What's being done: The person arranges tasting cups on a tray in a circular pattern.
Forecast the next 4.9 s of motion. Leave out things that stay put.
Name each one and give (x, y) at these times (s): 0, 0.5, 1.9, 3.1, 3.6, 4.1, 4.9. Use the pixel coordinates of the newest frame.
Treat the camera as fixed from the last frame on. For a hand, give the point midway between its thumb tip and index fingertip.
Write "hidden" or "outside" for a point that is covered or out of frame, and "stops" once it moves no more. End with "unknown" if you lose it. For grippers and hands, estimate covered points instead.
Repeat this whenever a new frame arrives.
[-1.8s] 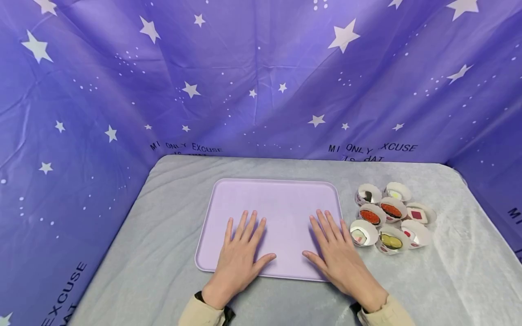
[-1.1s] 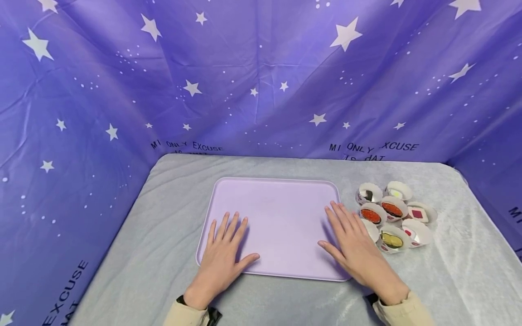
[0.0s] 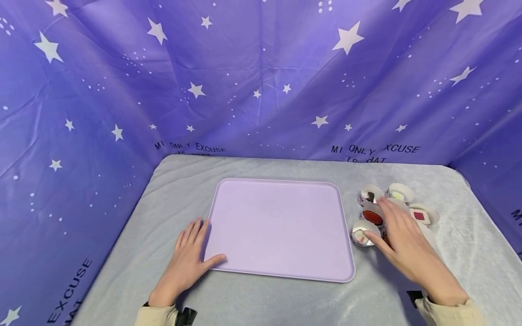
paper cup with red-centered white sushi: (417, 234) (417, 234) (417, 234) (418, 234) (420, 234) (427, 228) (407, 215)
right hand: (376, 217) (395, 218) (429, 227) (425, 240) (424, 235) (434, 227) (412, 214)

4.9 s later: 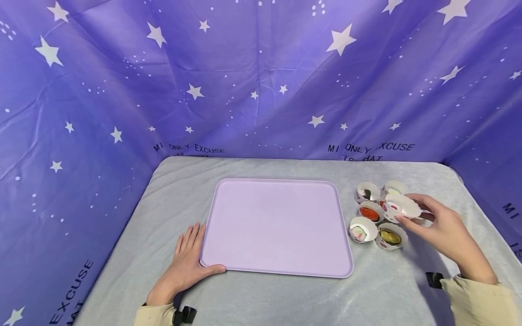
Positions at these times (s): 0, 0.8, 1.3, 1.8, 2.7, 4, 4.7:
paper cup with red-centered white sushi: (400, 208) (364, 199) (341, 192) (324, 189) (303, 188) (297, 189) (297, 189)
right hand: (407, 209) (369, 200) (345, 192) (328, 188) (307, 187) (301, 189) (309, 187)

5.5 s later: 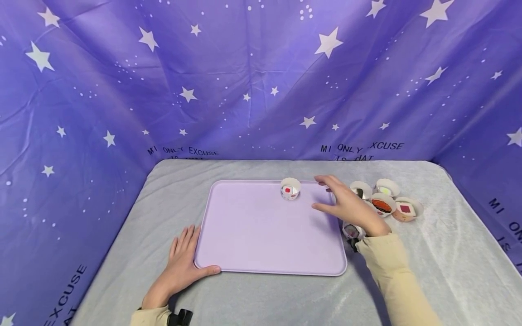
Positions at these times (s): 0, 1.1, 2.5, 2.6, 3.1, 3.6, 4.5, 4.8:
right hand: (317, 191) (354, 207) (379, 230) (380, 230) (383, 233) (383, 235) (388, 230) (388, 227)

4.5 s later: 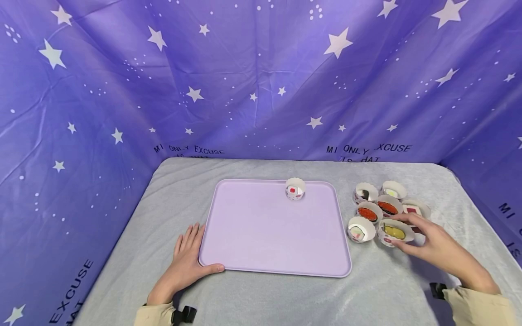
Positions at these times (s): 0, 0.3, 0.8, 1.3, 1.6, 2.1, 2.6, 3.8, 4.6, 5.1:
paper cup with yellow sushi: (396, 233) (396, 230) (388, 221) (368, 213) (356, 210) (336, 206) (323, 205) (307, 205) stops
right hand: (395, 233) (394, 230) (387, 221) (369, 212) (356, 209) (337, 206) (322, 204) (307, 205) (311, 202) (319, 200)

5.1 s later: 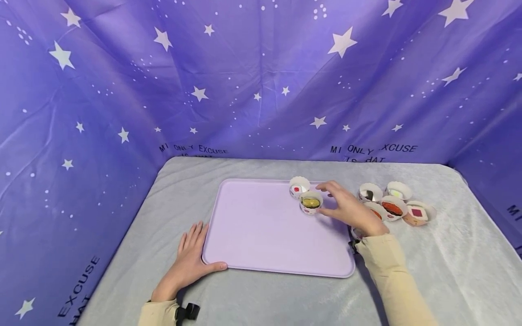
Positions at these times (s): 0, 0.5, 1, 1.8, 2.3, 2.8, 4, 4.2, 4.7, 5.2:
right hand: (322, 200) (332, 201) (346, 207) (369, 221) (378, 232) (383, 238) (368, 236) (366, 235) (365, 233) (364, 229)

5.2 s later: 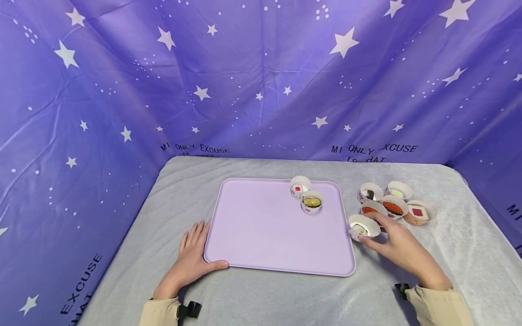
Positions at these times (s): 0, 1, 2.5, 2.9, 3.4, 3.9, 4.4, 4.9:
paper cup with green and pink sushi: (364, 228) (334, 223) (319, 222) stops
right hand: (365, 228) (336, 224) (322, 223) (322, 223) (321, 223) (338, 220) (356, 216) (370, 215)

